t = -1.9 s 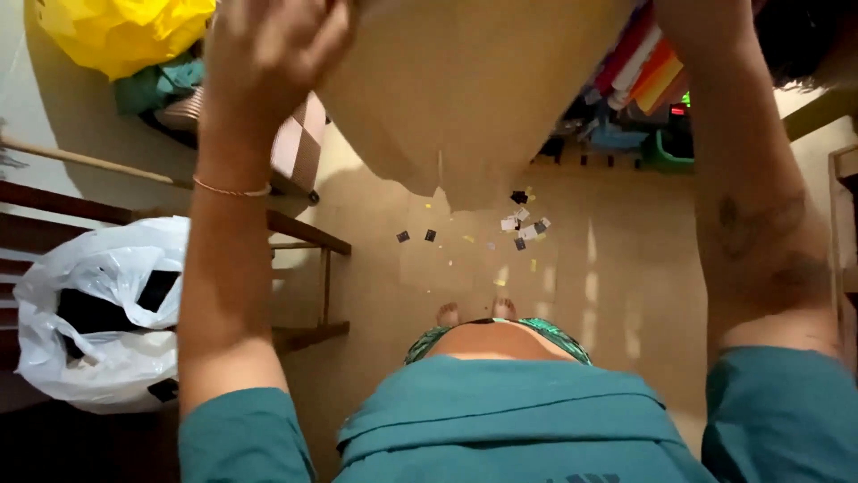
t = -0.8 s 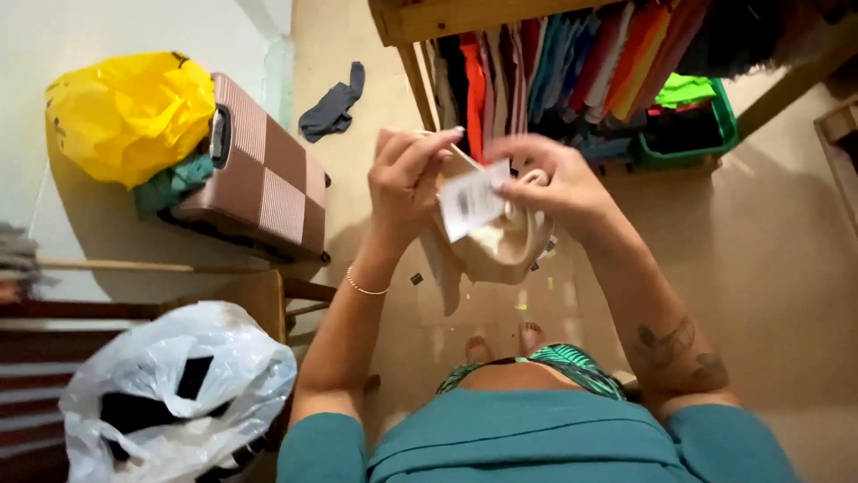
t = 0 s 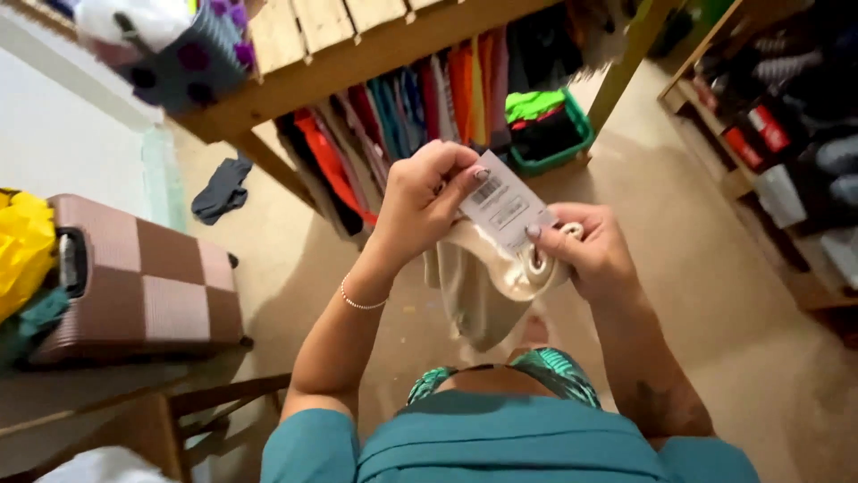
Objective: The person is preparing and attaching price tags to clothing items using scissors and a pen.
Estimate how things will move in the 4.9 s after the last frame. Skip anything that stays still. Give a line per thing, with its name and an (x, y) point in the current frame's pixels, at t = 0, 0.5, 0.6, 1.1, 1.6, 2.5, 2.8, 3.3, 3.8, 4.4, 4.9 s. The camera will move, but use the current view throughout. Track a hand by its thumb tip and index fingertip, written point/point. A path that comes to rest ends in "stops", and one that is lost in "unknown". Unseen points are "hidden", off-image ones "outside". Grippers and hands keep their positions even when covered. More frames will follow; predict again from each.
cream garment with white tag: (489, 275) (626, 151) (624, 125) outside outside outside outside outside outside stops
left hand: (482, 170)/(481, 170) (607, 52)/(613, 53) (606, 28)/(612, 28) outside outside outside outside outside outside outside outside
right hand: (528, 222)/(527, 226) (627, 139)/(619, 139) (623, 119)/(617, 117) outside outside outside outside outside outside outside outside

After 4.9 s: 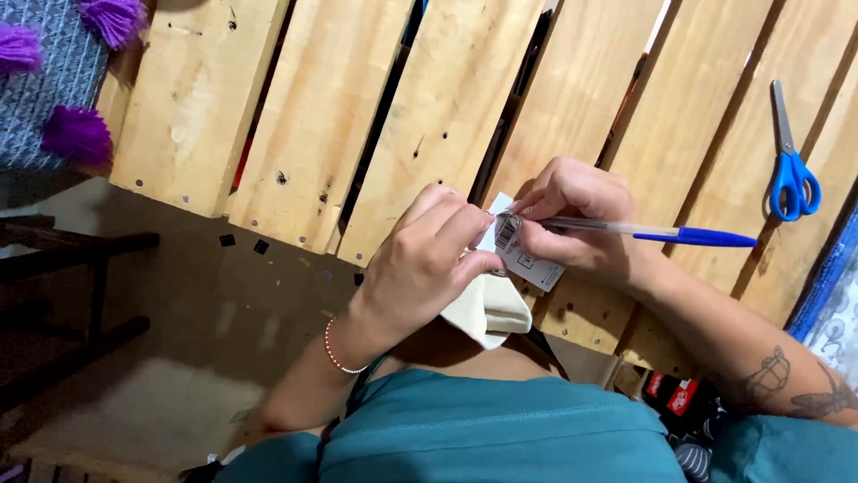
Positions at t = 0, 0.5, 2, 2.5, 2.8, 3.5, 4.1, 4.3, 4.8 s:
blue ballpoint pen: (635, 231) (639, 227) (635, 229) (639, 221) (634, 228) (638, 223) (636, 222) (636, 221) (603, 112)
left hand: (503, 257)/(476, 244) (506, 254)/(473, 246) (505, 251)/(475, 243) (505, 252)/(475, 245) (507, 253)/(475, 245) (508, 254)/(476, 244) (510, 255)/(479, 241) (508, 256)/(479, 239) (508, 270)/(528, 193)
right hand: (514, 220)/(531, 220) (512, 221)/(531, 218) (514, 215)/(533, 217) (517, 212)/(538, 212) (517, 215)/(537, 214) (523, 211)/(543, 211) (529, 206)/(547, 205) (530, 202)/(548, 202) (578, 160)/(626, 142)

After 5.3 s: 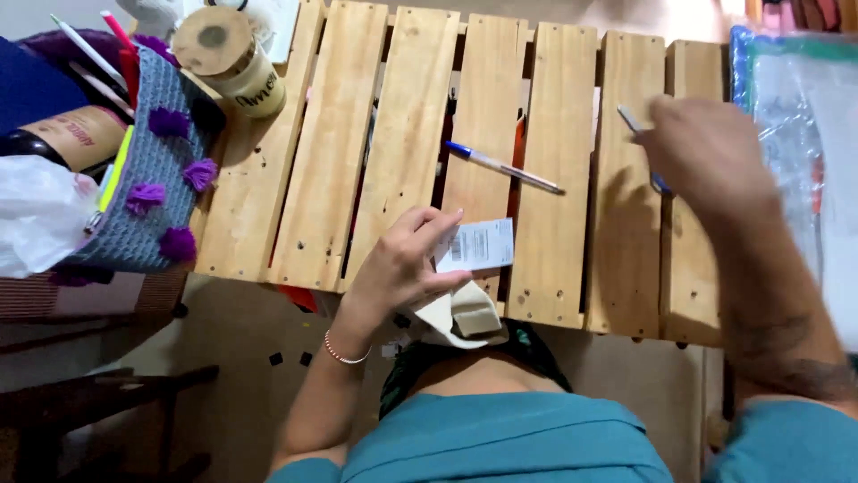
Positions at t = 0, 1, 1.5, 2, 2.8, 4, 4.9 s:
cream garment with white tag: (463, 309) (480, 451) outside outside outside outside outside
blue-handled scissors: (649, 150) (594, 352) outside outside outside outside outside
left hand: (467, 277)/(457, 215) (471, 421)/(410, 410) outside outside outside outside outside
right hand: (632, 149)/(656, 162) (604, 378)/(574, 347) outside outside outside outside outside

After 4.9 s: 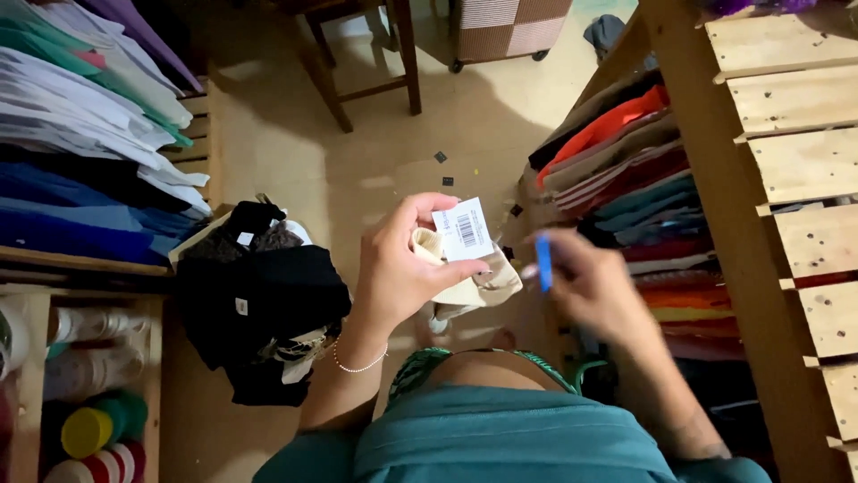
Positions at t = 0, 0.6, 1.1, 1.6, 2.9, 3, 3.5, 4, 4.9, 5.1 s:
cream garment with white tag: (469, 279) (452, 255) (369, 255) (70, 290) hidden hidden hidden hidden hidden hidden
left hand: (485, 263)/(448, 199) (459, 245)/(414, 191) (317, 232)/(270, 226) outside (218, 19)/(223, 16) outside outside outside outside outside
right hand: (541, 273)/(534, 245) (782, 299)/(813, 273) (591, 187)/(598, 175) (423, 202)/(421, 194) outside outside outside unknown

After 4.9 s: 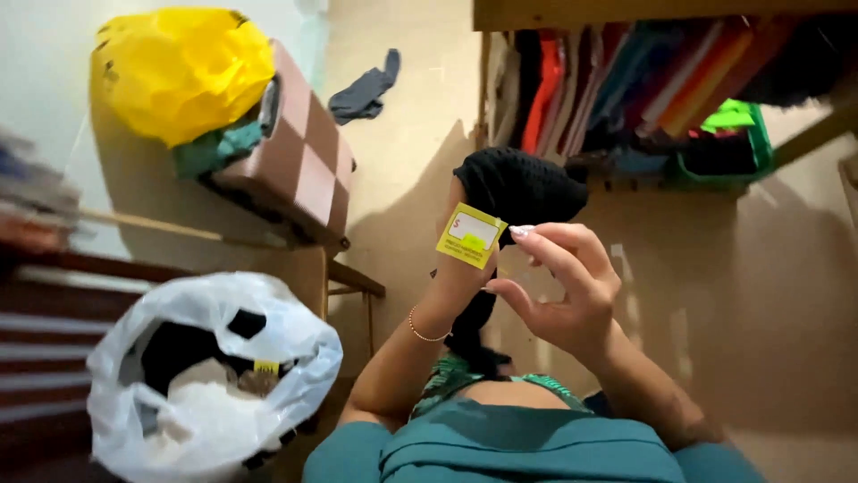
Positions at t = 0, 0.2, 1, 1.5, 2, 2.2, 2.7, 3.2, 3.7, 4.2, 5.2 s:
black garment with yellow tag: (509, 201) (544, 171) (730, 200) outside outside outside outside outside outside outside outside
left hand: (498, 239)/(484, 209) (538, 208)/(521, 169) (729, 165)/(786, 126) outside outside outside outside outside outside outside outside
right hand: (491, 276)/(516, 231) (496, 230)/(527, 190) (811, 181)/(831, 164) outside outside outside outside outside outside outside outside

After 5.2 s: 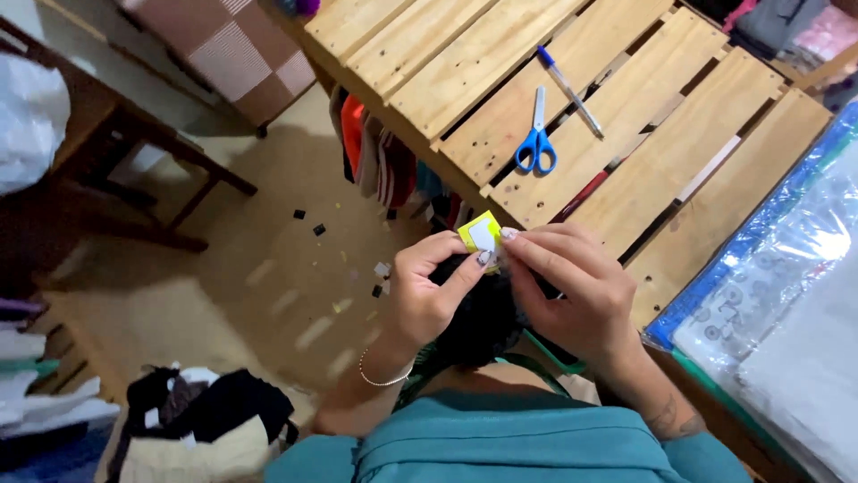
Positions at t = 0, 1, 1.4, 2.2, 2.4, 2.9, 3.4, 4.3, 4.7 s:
black garment with yellow tag: (483, 311) (352, 320) (316, 318) (310, 322) (312, 321) (315, 315) (313, 313) (301, 326) (280, 347)
left hand: (486, 254)/(488, 259) (347, 275)/(351, 282) (319, 271)/(324, 280) (317, 277)/(323, 277) (319, 276)/(324, 275) (311, 266)/(319, 272) (319, 265)/(323, 267) (292, 280)/(301, 288) (278, 296)/(287, 303)
right hand: (509, 254)/(502, 241) (378, 276)/(363, 265) (334, 273)/(325, 265) (326, 278)/(313, 266) (325, 275)/(310, 266) (335, 272)/(313, 257) (318, 271)/(301, 259) (313, 268)/(307, 262) (294, 281)/(276, 276)

